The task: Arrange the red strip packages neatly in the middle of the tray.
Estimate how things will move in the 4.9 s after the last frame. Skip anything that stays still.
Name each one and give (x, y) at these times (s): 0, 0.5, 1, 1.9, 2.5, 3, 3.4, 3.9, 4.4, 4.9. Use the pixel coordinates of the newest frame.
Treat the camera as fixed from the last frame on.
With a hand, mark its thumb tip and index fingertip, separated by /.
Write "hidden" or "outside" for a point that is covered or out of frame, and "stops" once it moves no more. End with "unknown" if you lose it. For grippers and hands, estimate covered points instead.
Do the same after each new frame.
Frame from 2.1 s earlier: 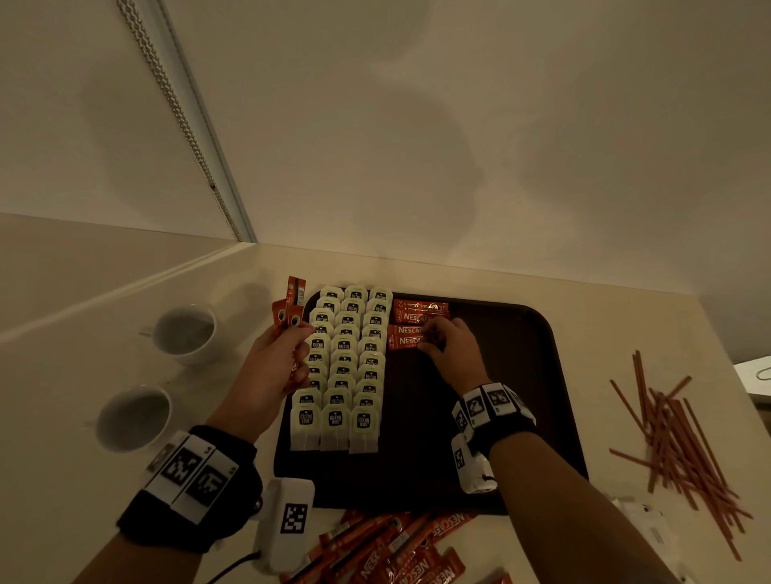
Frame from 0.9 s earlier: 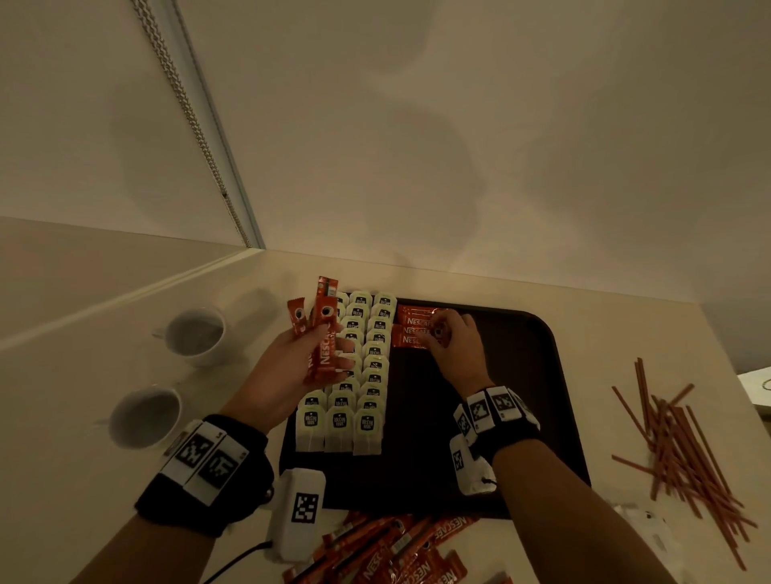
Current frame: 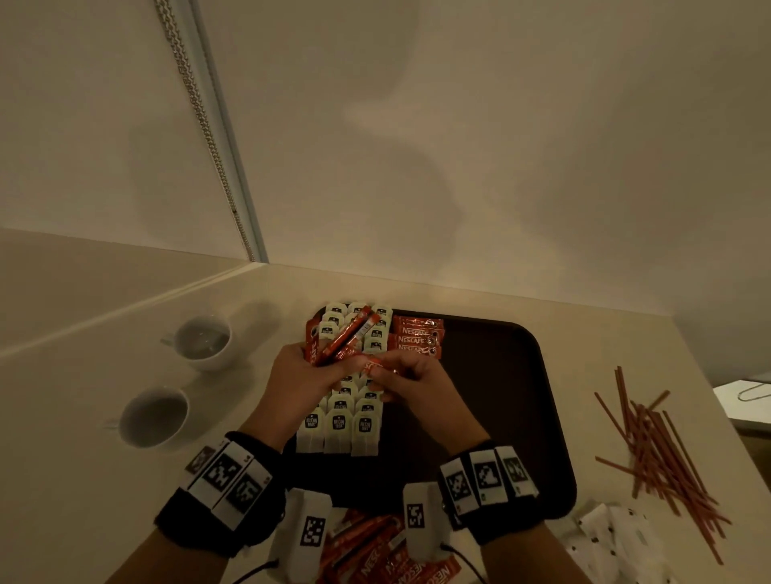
bunch of red Nescafe sachets: (337, 337) (328, 348) (314, 318) (419, 381) (418, 379) (418, 373) (365, 372) (332, 362) (358, 335) hidden
red Nescafe sachet: (371, 362) (369, 371) (415, 362) (418, 352) stops
left hand: (362, 356)/(353, 354) (350, 356)/(348, 363) (328, 326)/(344, 324) (404, 376)/(411, 337) (399, 382)/(406, 338) (400, 377)/(411, 330) (380, 381)/(383, 374) (330, 354)/(350, 357) (377, 353)/(380, 354) (358, 349)/(355, 345)
right hand: (374, 373)/(367, 360) (386, 380)/(379, 368) (428, 364)/(427, 354) (424, 358)/(436, 347) (424, 358)/(438, 345) (425, 357)/(439, 344) (424, 355)/(436, 343) (424, 353)/(439, 343) (400, 324)/(402, 314) (402, 354)/(392, 344)

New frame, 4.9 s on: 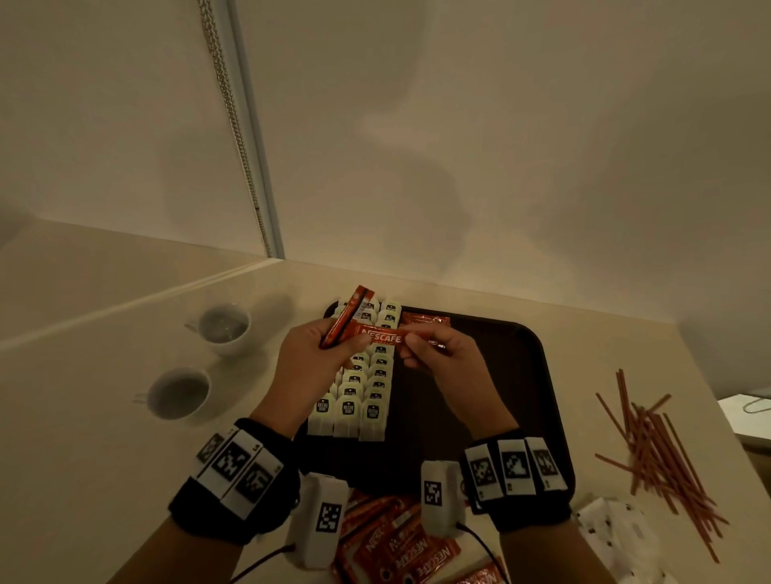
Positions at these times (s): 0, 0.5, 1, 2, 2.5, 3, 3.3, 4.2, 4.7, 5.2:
red Nescafe sachet: (379, 336) (434, 360) (419, 352) hidden hidden hidden (421, 348) stops
red Nescafe sachet: (346, 317) (331, 360) (329, 355) (380, 334) (380, 327) (391, 332) (388, 329) (419, 360) (417, 359) (419, 365)
left hand: (369, 333)/(367, 329) (326, 356)/(334, 364) (323, 354)/(333, 359) (366, 341)/(370, 331) (371, 329)/(366, 312) (380, 341)/(384, 330) (373, 328)/(372, 318) (266, 414)/(280, 412) (230, 463)/(244, 460) (288, 495)/(297, 491)
right hand: (410, 340)/(401, 331) (457, 371)/(456, 362) (437, 357)/(442, 348) (400, 314)/(388, 318) (398, 334)/(391, 318) (403, 315)/(404, 300) (407, 325)/(405, 315) (435, 360)/(438, 353) (434, 360)/(441, 351) (431, 465)/(424, 444)

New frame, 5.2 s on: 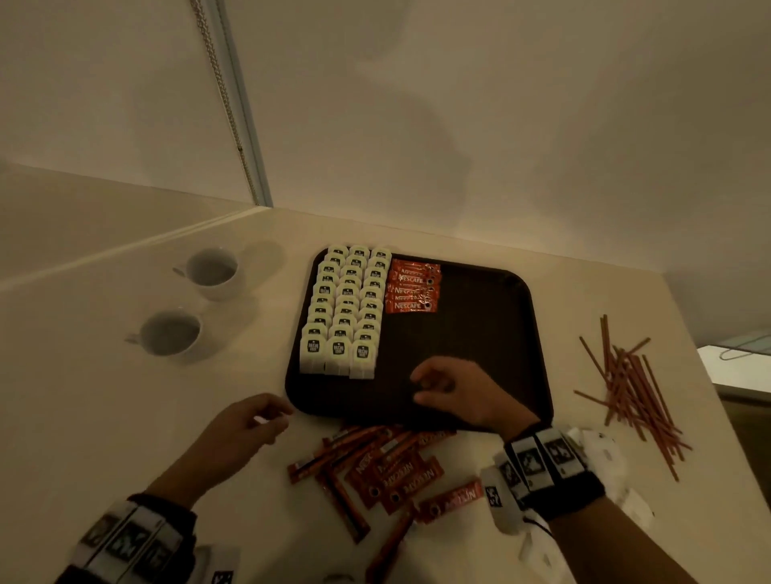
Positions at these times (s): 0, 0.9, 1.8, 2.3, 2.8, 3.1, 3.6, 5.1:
bunch of red Nescafe sachets: (367, 449) (358, 439) (346, 385) (337, 312) (251, 312) (244, 309) (263, 340) (310, 288)
red Nescafe sachet: hidden hidden hidden (340, 427) (346, 398) (349, 393) (335, 352) (415, 310)
small bunch of red Nescafe sachets: hidden (433, 439) (409, 422) (396, 282) hidden hidden hidden hidden
left hand: (282, 421)/(291, 417) (403, 451)/(405, 423) (350, 382)/(366, 391) (355, 319)/(372, 312) (278, 312)/(282, 333) (269, 318)/(278, 305) (306, 333)/(303, 341) (318, 281)/(325, 279)
right hand: (418, 394)/(412, 376) (420, 494)/(404, 453) (421, 438)/(416, 434) (391, 300)/(365, 315) (366, 401)/(372, 397) (369, 400)/(374, 389) (361, 368)/(364, 358) (436, 313)/(432, 305)

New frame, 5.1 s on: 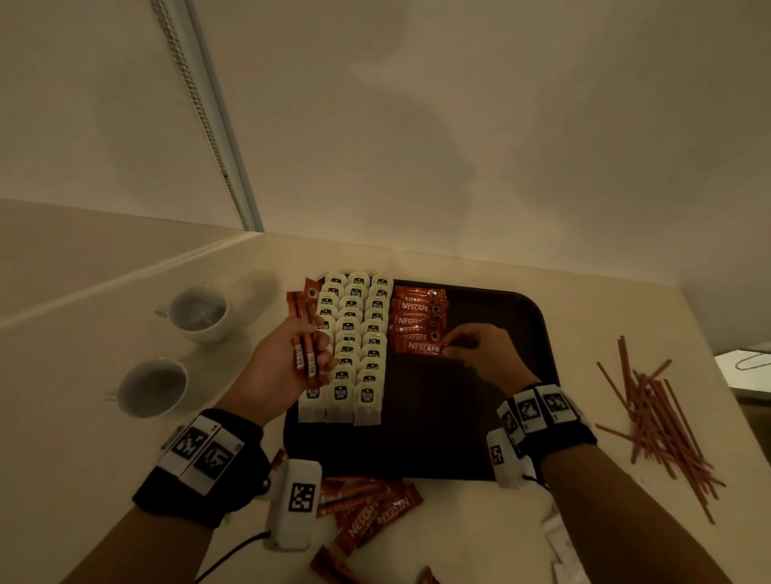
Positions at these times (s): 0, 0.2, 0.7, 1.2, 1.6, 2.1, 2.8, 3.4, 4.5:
bunch of red Nescafe sachets: (306, 337) (304, 339) (301, 340) (313, 340) (346, 322) (336, 309) (352, 306) (344, 306) (309, 333)
red Nescafe sachet: hidden hidden hidden hidden hidden (388, 321) (389, 324) (385, 329) (419, 351)
left hand: (316, 329)/(323, 327) (314, 329)/(322, 327) (310, 332)/(319, 328) (318, 329)/(330, 327) (354, 312)/(364, 302) (361, 302)/(362, 321) (382, 321)/(378, 315) (375, 326)/(366, 327) (306, 303)/(322, 331)
right hand: (445, 350)/(441, 341) (435, 352)/(434, 343) (431, 344)/(436, 332) (433, 344)/(440, 331) (381, 335)/(386, 324) (398, 323)/(405, 316) (386, 328)/(394, 299) (399, 320)/(392, 311) (435, 354)/(438, 343)

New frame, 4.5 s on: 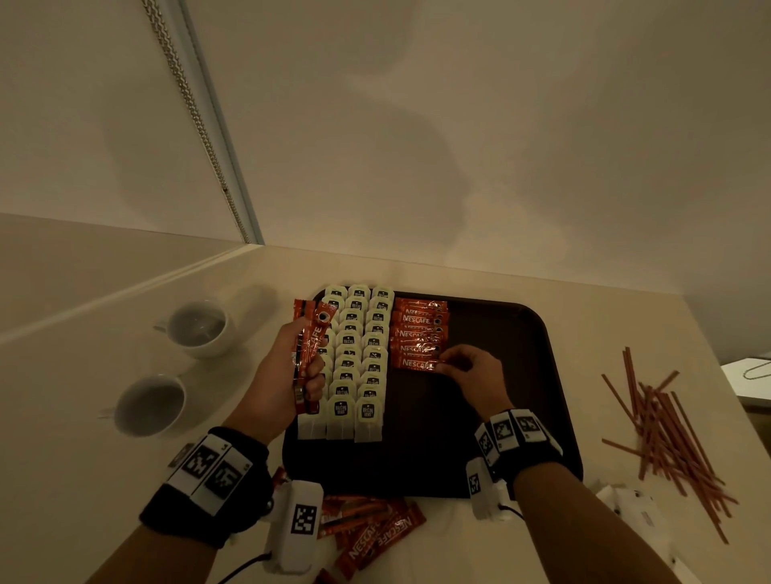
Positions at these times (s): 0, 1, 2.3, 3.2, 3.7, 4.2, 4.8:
bunch of red Nescafe sachets: (308, 349) (350, 347) (346, 309) (307, 313) (307, 313) (327, 343) hidden
red Nescafe sachet: hidden (370, 344) (374, 336) (420, 383) (415, 377) stops
left hand: (306, 318)/(322, 347) (368, 336)/(376, 338) (379, 324)/(368, 318) (329, 319)/(326, 339) (326, 317)/(327, 331) (329, 330)/(345, 333) (360, 317)/(357, 319)
right hand: (437, 368)/(440, 356) (383, 312)/(382, 295) (391, 335)/(385, 328) (436, 385)/(441, 373) (430, 377)/(438, 365) (419, 358)/(431, 354) (386, 347)/(386, 342)

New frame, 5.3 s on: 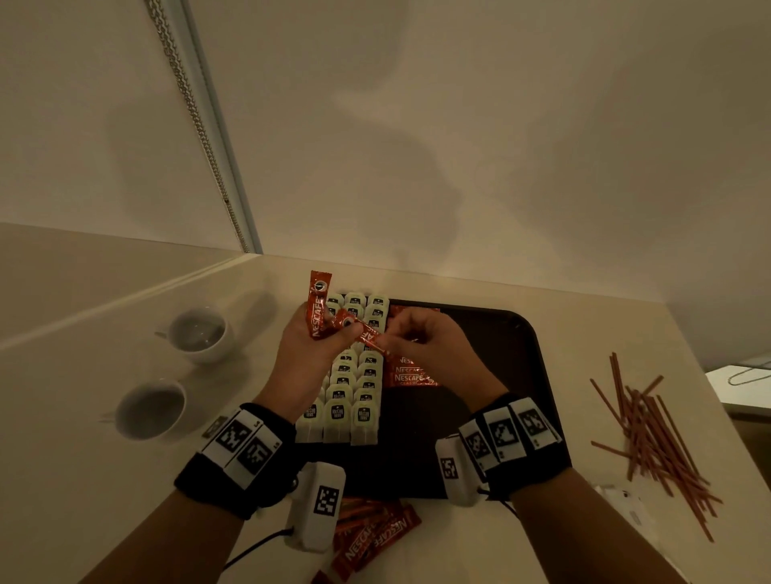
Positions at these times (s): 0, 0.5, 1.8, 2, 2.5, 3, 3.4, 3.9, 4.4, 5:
red Nescafe sachet: (365, 334) (373, 343) (409, 385) (409, 383) (414, 391) (414, 391) (414, 391) (414, 391) hidden hidden
red Nescafe sachet: (318, 305) (328, 306) (316, 325) (321, 325) (360, 334) (376, 333) (381, 344) (415, 407) (411, 392) (411, 397)
left hand: (360, 327)/(345, 317) (365, 330)/(345, 315) (307, 328)/(315, 334) (315, 329)/(323, 334) (345, 336)/(346, 334) (359, 326)/(363, 320) (364, 337)/(366, 323) (224, 437)/(241, 429) (175, 523)/(192, 516) (189, 517)/(207, 511)
right hand: (382, 340)/(386, 334) (388, 343)/(381, 339) (425, 387)/(433, 378) (426, 384)/(435, 375) (417, 348)/(422, 346) (397, 332)/(393, 322) (403, 347)/(401, 339) (438, 410)/(438, 401) (429, 394)/(437, 387) (429, 396)/(439, 385)

